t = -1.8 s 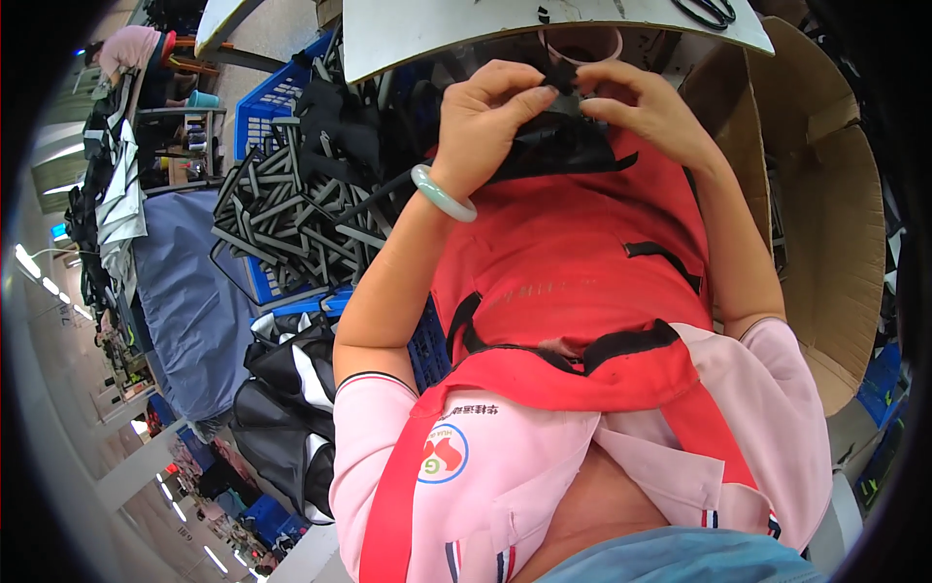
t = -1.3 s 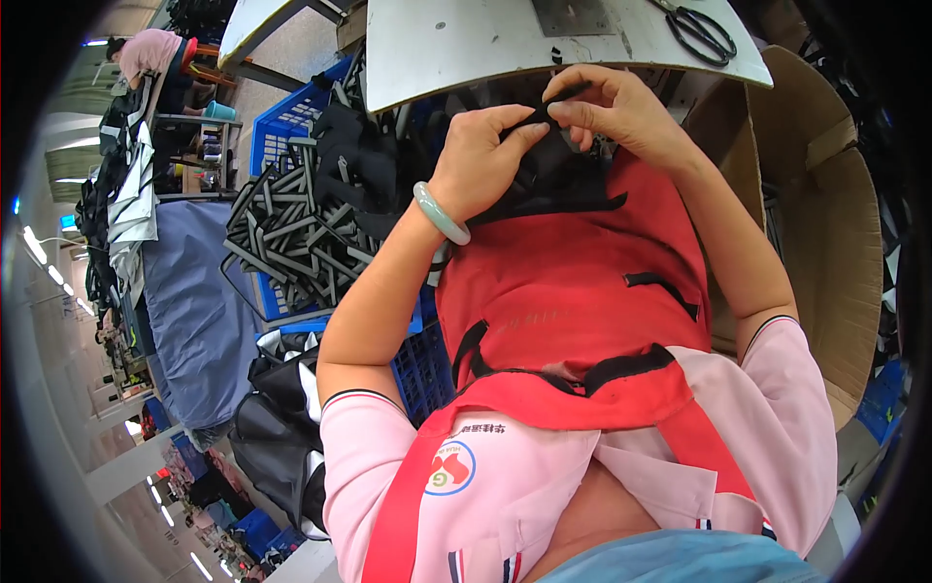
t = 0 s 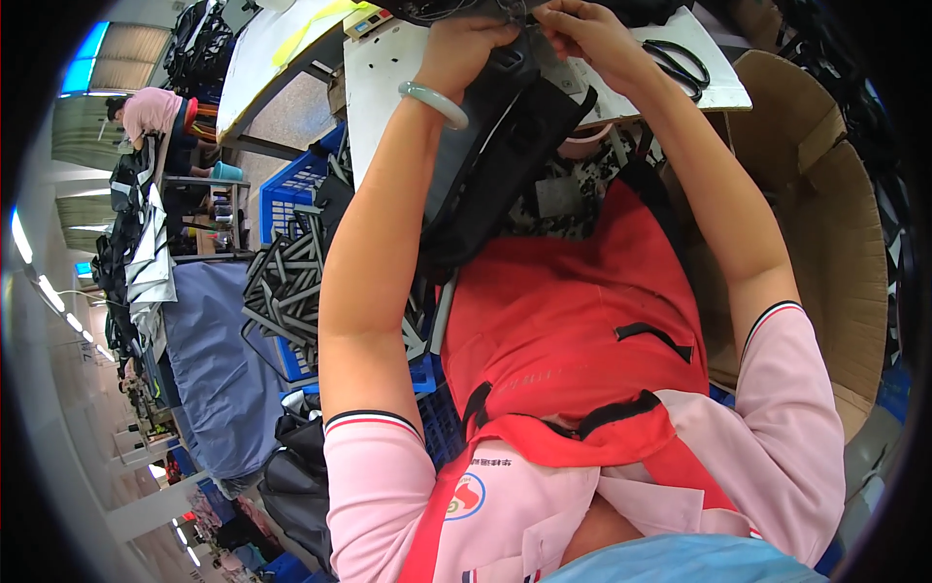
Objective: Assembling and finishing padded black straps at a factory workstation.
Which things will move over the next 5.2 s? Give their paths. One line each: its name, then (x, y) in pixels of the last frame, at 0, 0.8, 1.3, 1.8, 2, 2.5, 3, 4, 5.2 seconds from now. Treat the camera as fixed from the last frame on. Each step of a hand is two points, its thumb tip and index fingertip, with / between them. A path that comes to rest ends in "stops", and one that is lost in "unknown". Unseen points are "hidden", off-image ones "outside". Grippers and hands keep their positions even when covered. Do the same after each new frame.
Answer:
black padded strap with buckle: (469, 160) (499, 212) (473, 221) (482, 184) (484, 181) (490, 171) (475, 214) (471, 183) (467, 190)
black padded strap: (524, 146) (645, 154) (628, 157) (623, 125) (620, 123) (623, 132) (594, 148) (598, 147) (608, 144)
left hand: (511, 33)/(512, 26) (491, 136)/(504, 123) (529, 80)/(531, 84) (510, 39)/(521, 52) (506, 33)/(518, 42) (466, 34)/(481, 30) (539, 108)/(554, 140) (508, 57)/(527, 69) (514, 63)/(531, 62)
right hand: (541, 8)/(543, 22) (609, 40)/(596, 55) (560, 81)/(564, 87) (555, 32)/(552, 43) (551, 22)/(548, 33) (569, 16)/(567, 27) (598, 96)/(605, 89) (561, 43)/(544, 57) (543, 57)/(540, 65)

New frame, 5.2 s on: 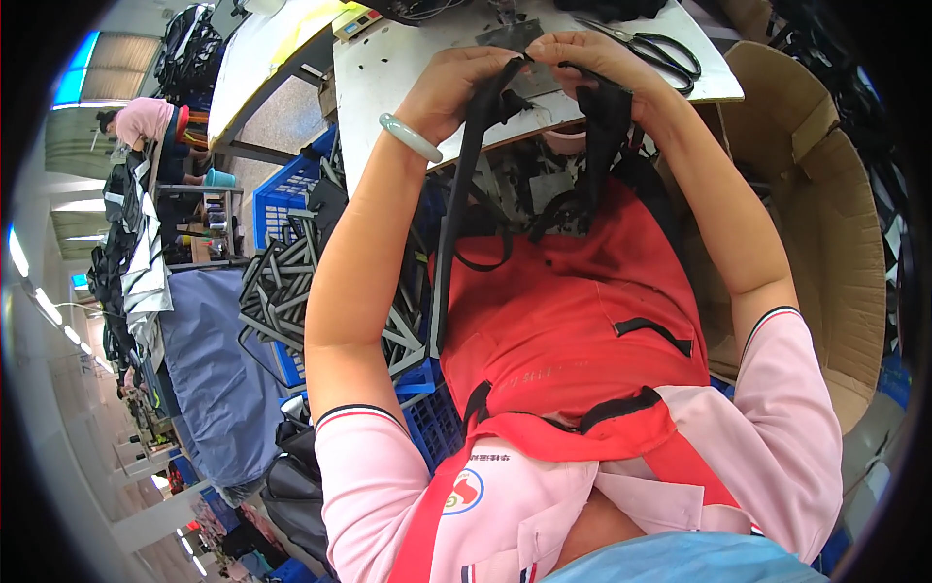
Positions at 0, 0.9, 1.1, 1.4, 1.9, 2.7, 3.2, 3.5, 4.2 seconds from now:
black padded strap with buckle: (460, 189) (463, 206) (627, 141) (651, 214) (395, 348) (453, 376) (447, 348) (392, 356) (377, 299)
black padded strap: (600, 138) (583, 142) (645, 133) (686, 181) (346, 347) (420, 336) (402, 315) (387, 331) (376, 291)
left hand: (503, 60)/(520, 59) (493, 60)/(511, 63) (589, 107)/(590, 104) (614, 163)/(611, 172) (652, 373)/(643, 358) (467, 395)/(481, 408) (431, 345)/(436, 329) (418, 345)/(427, 328) (338, 284)/(343, 278)
right hand: (533, 52)/(529, 61) (555, 48)/(528, 46) (586, 63)/(571, 59) (612, 126)/(587, 108) (476, 373)/(440, 341) (479, 356)/(450, 320) (479, 309)/(422, 301) (477, 326)/(433, 323) (382, 294)/(368, 292)

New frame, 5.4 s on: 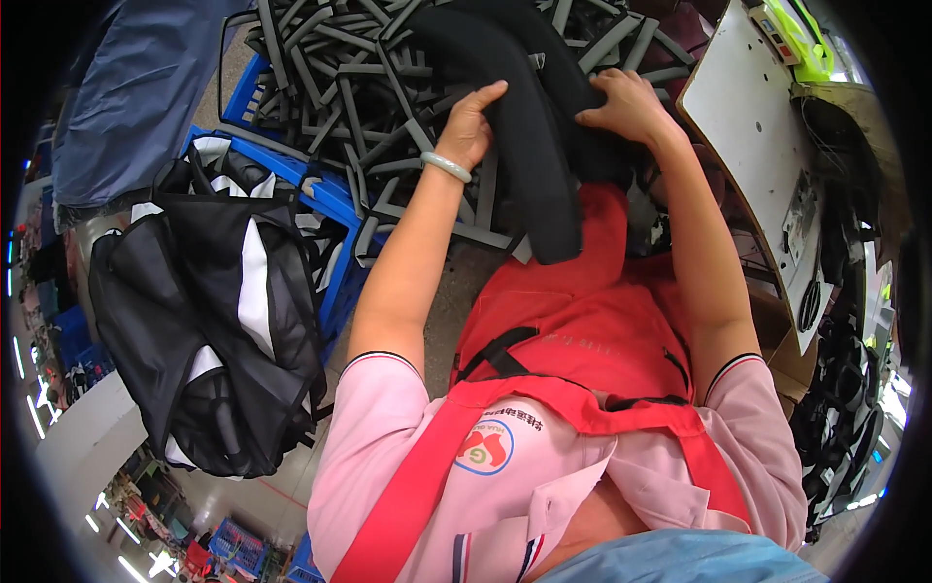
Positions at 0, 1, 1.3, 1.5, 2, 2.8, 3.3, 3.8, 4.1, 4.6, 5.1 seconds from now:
black padded strap with buckle: (521, 124) (504, 148) (447, 166) (452, 152) (473, 66) hidden hidden hidden hidden hidden hidden
black padded strap: (530, 124) (510, 140) (458, 160) (467, 142) (491, 58) hidden hidden hidden hidden hidden hidden
stack of black padded straps: (571, 95) (622, 133) (514, 145) (536, 125) (574, 46) hidden hidden hidden hidden hidden hidden
left hand: (499, 84)/(508, 84) (501, 132)/(498, 117) (467, 157)/(503, 139) (417, 157)/(487, 117) (508, 84)/(534, 71) (616, 265)/(622, 260) (616, 255)/(621, 251) (615, 251)/(621, 247) (634, 254)/(639, 251) (620, 252)/(624, 248) (617, 245)/(622, 239)
right hand: (582, 115)/(593, 71) (618, 149)/(607, 109) (536, 245)/(562, 149) (547, 238)/(571, 130) (569, 191)/(591, 67) unknown

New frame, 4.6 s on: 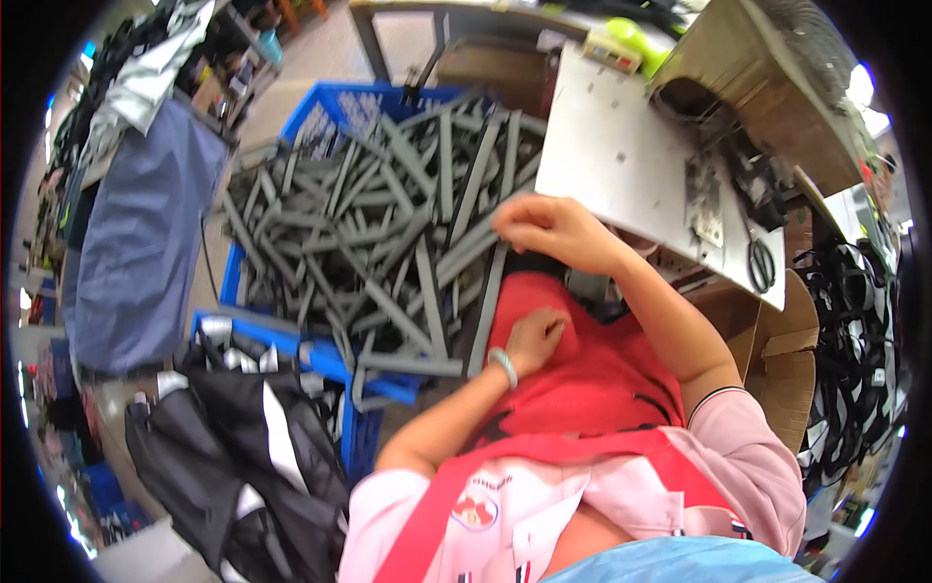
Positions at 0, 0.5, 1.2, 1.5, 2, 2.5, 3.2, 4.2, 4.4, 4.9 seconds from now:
grey strip with black edging: (486, 309) (486, 309) (486, 309) (486, 309) (486, 309) (469, 328) (538, 310) (627, 343) (623, 333) (710, 364)
grey strip with black edging: (411, 364) (411, 364) (411, 364) (411, 364) (411, 364) (396, 360) (413, 363) (470, 325) (467, 320) (654, 380)
left hand: (562, 325)/(566, 320) (558, 321)/(562, 313) (492, 283)/(495, 275) (437, 222)/(414, 200) (420, 268)/(385, 250) (337, 271)/(348, 269) (516, 359)/(508, 337) (516, 354)/(516, 355) (512, 346)/(508, 350) (730, 392)/(706, 395)
right hand: (513, 238)/(502, 233) (583, 338)/(578, 332) (583, 339)/(580, 333) (585, 338)/(581, 335) (590, 337)/(587, 335) (585, 336)/(582, 333) (562, 341)/(554, 320) (632, 338)/(620, 335) (645, 316)/(634, 312) (708, 391)/(727, 345)

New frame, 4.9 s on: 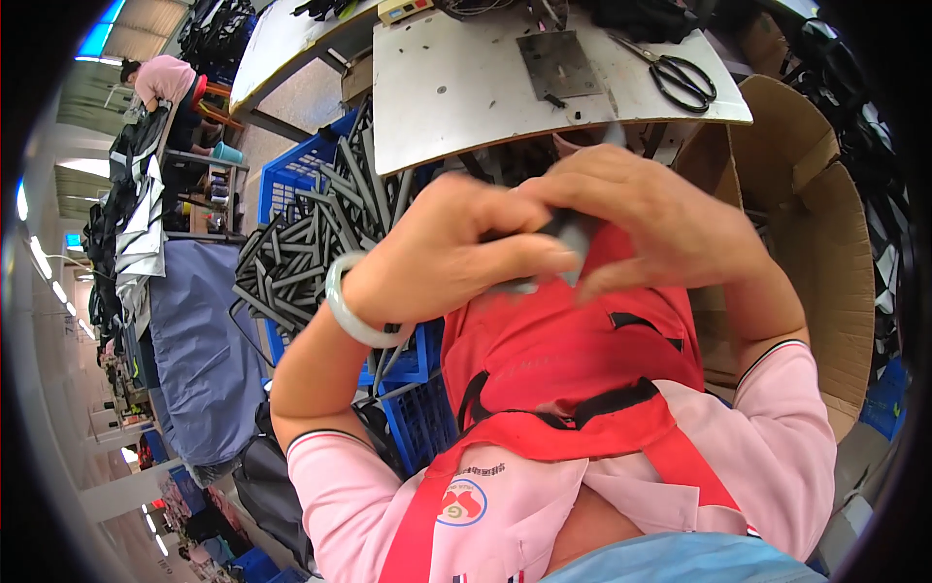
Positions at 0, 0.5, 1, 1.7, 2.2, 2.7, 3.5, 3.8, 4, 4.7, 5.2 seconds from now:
grey strip with black edging: (575, 233) (673, 85) (661, 50) (751, 120) (673, 155) (683, 135) (695, 82) (690, 63) (686, 56) (624, 154) (689, 107)
grey strip with black edging: (510, 284) (443, 127) (531, 52) (483, 123) (541, 180) (638, 141) (657, 82) (648, 57) (645, 50) (630, 161) (663, 110)
grey strip with black edging: hidden (348, 218) (348, 218) (348, 218) (348, 218) (481, 231) (524, 101) (538, 64) (541, 59) (503, 177) (616, 121)
grey strip with black edging: hidden hidden hidden hidden hidden (413, 298) hidden hidden hidden hidden (461, 176)
left hand: (562, 261)/(543, 279) (569, 86)/(561, 81) (562, 48)/(555, 48) (504, 78)/(497, 86) (564, 96)/(556, 109) (562, 145)/(561, 152) (567, 83)/(564, 84) (564, 54)/(559, 52) (560, 47)/(555, 47) (584, 99)/(583, 88) (550, 147)/(557, 99)
right hand: (585, 268)/(534, 204) (625, 99)/(618, 72) (611, 60)/(599, 25) (688, 93)/(692, 67) (588, 179)/(559, 166) (630, 152)/(617, 123) (637, 90)/(624, 58) (626, 63)/(617, 34) (626, 64)/(622, 38) (555, 184)/(544, 175) (643, 127)/(628, 83)

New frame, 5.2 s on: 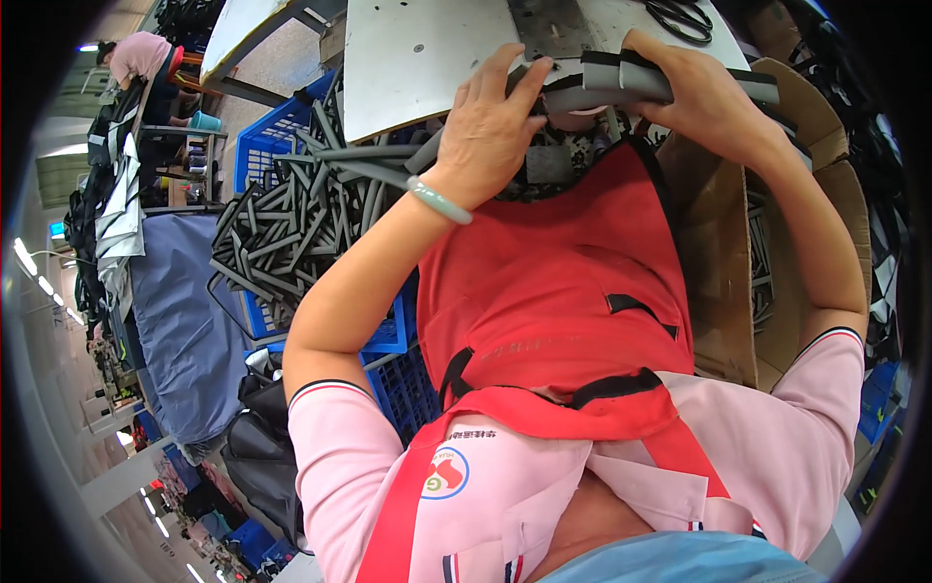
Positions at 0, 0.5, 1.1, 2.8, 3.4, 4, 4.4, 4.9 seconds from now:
grey strip with black edging: (699, 85) (698, 41) (672, 5) hidden hidden hidden hidden hidden
grey strip with black edging: (670, 85) (680, 39) (653, 3) hidden hidden hidden hidden hidden
grey strip with black edging: (619, 96) (647, 48) (631, 10) hidden hidden hidden hidden hidden
grey strip with black edging: (434, 149) (454, 93) (527, 22) (706, 124) (697, 102) (676, 16) outside outside
grey strip with black edging: hidden hidden hidden (440, 151) (525, 110) (537, 20) (524, 12) (546, 6)
left hand: (538, 116)/(548, 64) (564, 57)/(560, 63) (553, 2)/(550, 6) (552, 129)/(564, 108) (583, 92)/(578, 98) (561, 6)/(554, 8) outside outside
right hand: (646, 101)/(633, 51) (674, 61)/outside (654, 35)/outside (740, 131)/(720, 136) (636, 110)/(632, 74) (613, 26)/outside (607, 14)/outside (637, 14)/outside

